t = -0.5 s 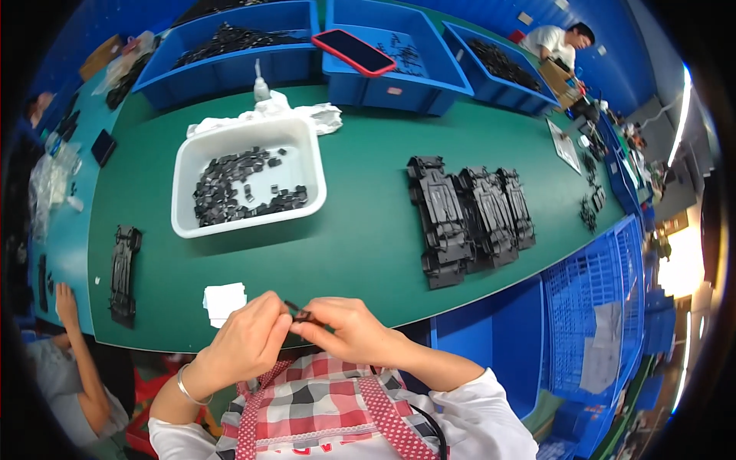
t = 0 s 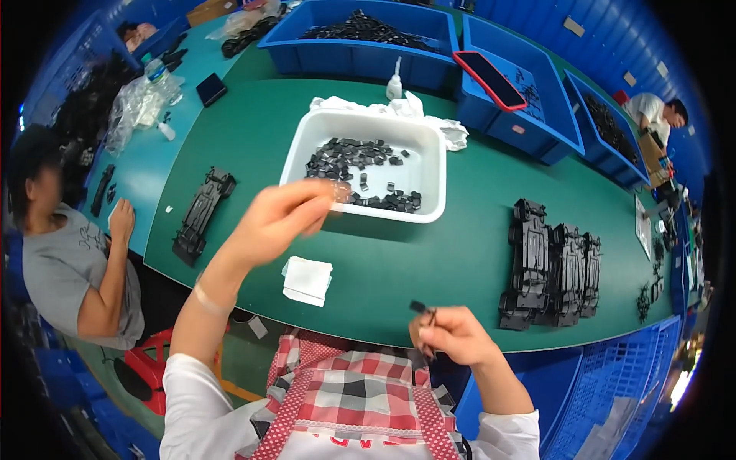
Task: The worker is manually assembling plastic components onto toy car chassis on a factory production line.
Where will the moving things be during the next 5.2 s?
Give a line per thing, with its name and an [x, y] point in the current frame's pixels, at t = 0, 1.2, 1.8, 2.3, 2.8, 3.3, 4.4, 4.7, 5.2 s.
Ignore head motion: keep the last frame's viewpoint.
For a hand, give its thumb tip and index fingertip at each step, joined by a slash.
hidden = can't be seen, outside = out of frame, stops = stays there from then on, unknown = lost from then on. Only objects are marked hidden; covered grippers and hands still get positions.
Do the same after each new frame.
thin black plastic sprue: [425, 322] [406, 288] hidden hidden hidden hidden hidden hidden hidden
bunch of black plastic sprues with small parts: hidden hidden hidden hidden [345, 25] outside [409, 267] stops
thin black plastic sprue: hidden hidden hidden hidden hidden hidden [439, 265] [407, 278] hidden
left hand: [316, 207]/[320, 217] [397, 312]/[384, 308] [306, 241]/[314, 260] [345, 192]/[333, 191] [340, 203]/[333, 199] [325, 207]/[321, 203] [399, 278]/[402, 250] [393, 280]/[398, 270] [342, 370]/[328, 370]
right hand: [417, 335]/[422, 345] [402, 302]/[392, 305] [487, 315]/[499, 316] [426, 14]/[435, 21] [350, 43]/[347, 39] outside [435, 291]/[435, 282] [411, 293]/[416, 291] [422, 384]/[423, 377]

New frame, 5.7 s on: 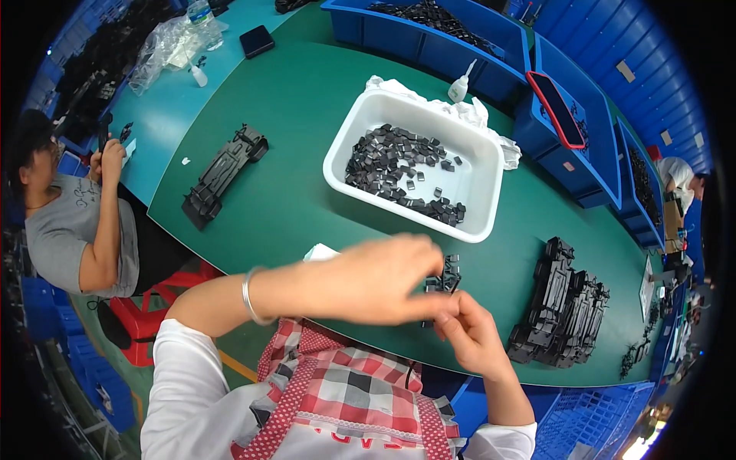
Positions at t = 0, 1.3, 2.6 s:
thin black plastic sprue: hidden [435, 380] [441, 307]
left hand: [441, 295]/[433, 268] [414, 387]/[383, 385] [439, 322]/[435, 299]
right hand: [438, 315]/[441, 316] [450, 401]/[448, 404] [446, 310]/[455, 306]

